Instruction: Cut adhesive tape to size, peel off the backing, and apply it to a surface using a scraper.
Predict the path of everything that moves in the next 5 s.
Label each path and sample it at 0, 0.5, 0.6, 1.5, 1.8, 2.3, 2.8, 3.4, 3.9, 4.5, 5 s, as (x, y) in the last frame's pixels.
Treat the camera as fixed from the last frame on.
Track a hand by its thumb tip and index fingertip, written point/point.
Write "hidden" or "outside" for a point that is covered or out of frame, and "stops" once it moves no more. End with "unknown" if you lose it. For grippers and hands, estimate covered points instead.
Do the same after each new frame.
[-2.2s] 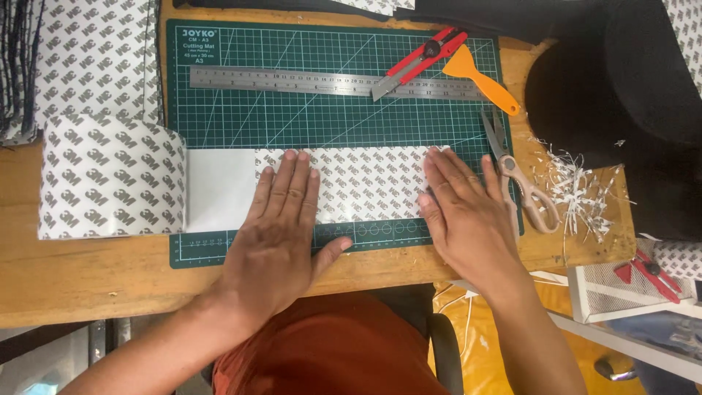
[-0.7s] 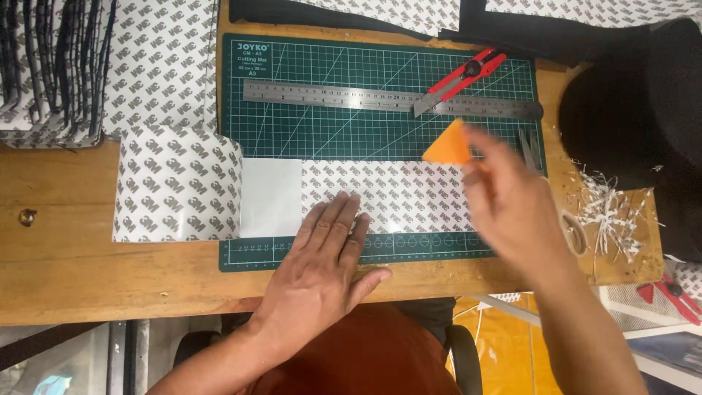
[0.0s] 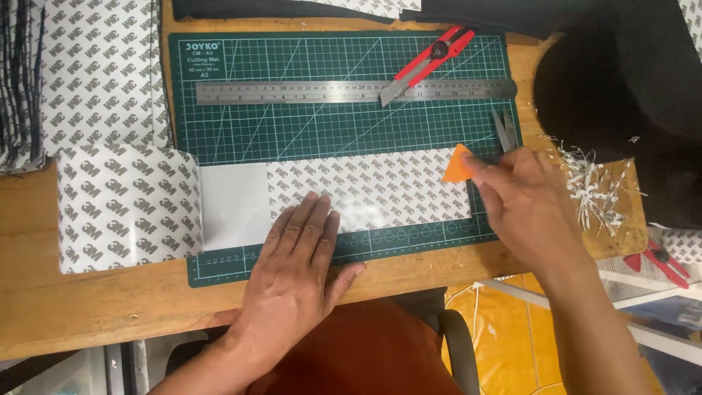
orange plastic scraper: (463, 166) (482, 209) (464, 211) (326, 183) (450, 167) (492, 169) (505, 92) stops
left hand: (367, 266)/(333, 215) (367, 267)/(336, 216) (368, 267)/(335, 214) (355, 294)/(316, 240) (357, 289)/(324, 231) (355, 281)/(324, 234) (353, 276)/(324, 228) (339, 277)/(320, 229) (298, 247)/(321, 205) (316, 234)/(317, 195) (347, 212)/(328, 161)
right hand: (484, 183)/(463, 158) (493, 233)/(481, 200) (482, 244)/(471, 202) (346, 215)/(326, 178) (458, 195)/(451, 169) (501, 198)/(501, 171) (455, 142)/(467, 133) (455, 180)/(457, 170) (441, 201)/(443, 182) (426, 182)/(428, 151) (398, 183)/(400, 148)

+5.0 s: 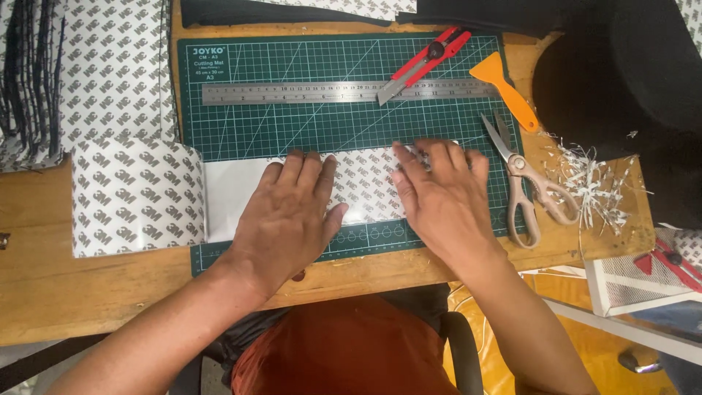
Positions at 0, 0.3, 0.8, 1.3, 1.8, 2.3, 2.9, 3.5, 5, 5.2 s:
beige-handled scissors: (520, 171) (520, 171) (520, 171) (520, 171) (520, 171) (520, 171) (520, 171) (519, 181) (266, 315) (259, 303)
3M-printed adhesive tape strip: (365, 187) (367, 185) (369, 185) (367, 187) (362, 187) (360, 186) (363, 179) (347, 181) (322, 184) (316, 186)
left hand: (346, 206)/(329, 156) (351, 206)/(321, 155) (329, 206)/(323, 157) (272, 176)/(247, 158) (276, 169)/(258, 149) (260, 159)/(244, 173) (279, 154)/(276, 164) (265, 154)/(273, 159) (258, 159)/(260, 168) (255, 159)/(256, 169)
right hand: (396, 177)/(399, 143) (450, 168)/(464, 142) (423, 201)/(432, 173) (429, 201)/(431, 179) (427, 200)/(428, 179) (428, 202)/(430, 185) (526, 217)/(531, 189) (528, 223)/(542, 190) (264, 385)/(265, 313) (246, 372)/(260, 304)

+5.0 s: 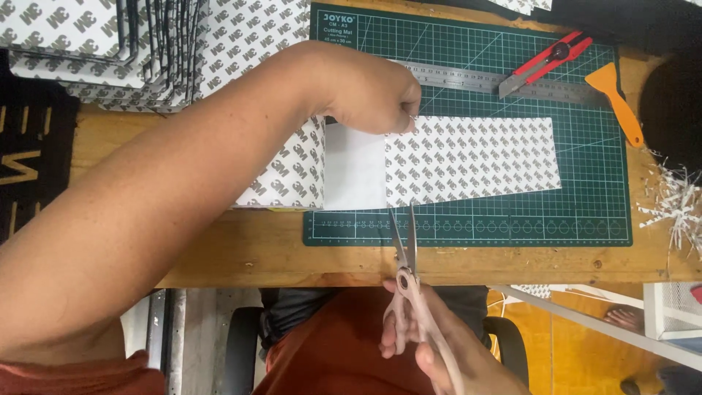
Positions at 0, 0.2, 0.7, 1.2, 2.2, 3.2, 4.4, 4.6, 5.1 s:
beige-handled scissors: (407, 281) (398, 269) (389, 256) (384, 246) (384, 240) stops
left hand: (407, 124)/(395, 135) (405, 123)/(394, 136) (404, 125)/(396, 136) (401, 124)/(396, 136) (394, 116)/(389, 132) stops
right hand: (426, 348)/(382, 281) (409, 333)/(376, 272) (396, 316)/(367, 258) (390, 308)/(361, 252) (394, 298)/(363, 245) (393, 291)/(363, 243) (391, 291)/(362, 246) stops

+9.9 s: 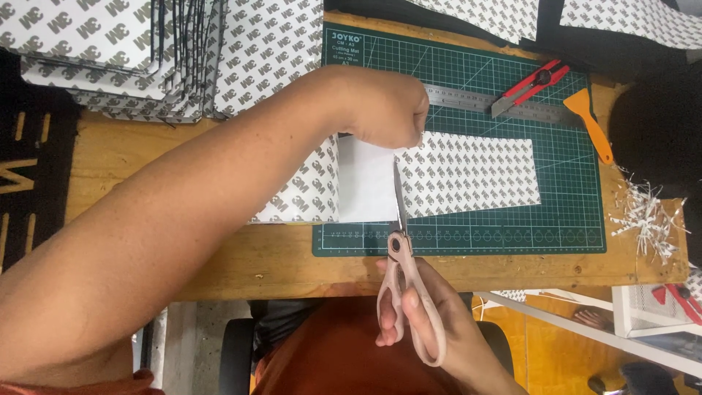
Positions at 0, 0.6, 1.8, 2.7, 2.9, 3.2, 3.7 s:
beige-handled scissors: (399, 246) (398, 247) (401, 249) (400, 216) (400, 211) stops
left hand: (410, 137)/(406, 148) (399, 134)/(405, 149) (390, 125)/(393, 123) (410, 127)/(393, 124) (411, 128)/(394, 124) (409, 128)/(393, 125) (404, 127)/(394, 116)
right hand: (406, 294)/(374, 262) (405, 297)/(371, 261) (408, 298)/(373, 258) (403, 256)/(372, 229) (401, 249)/(371, 227) (399, 243)/(370, 228) (401, 243)/(370, 230)

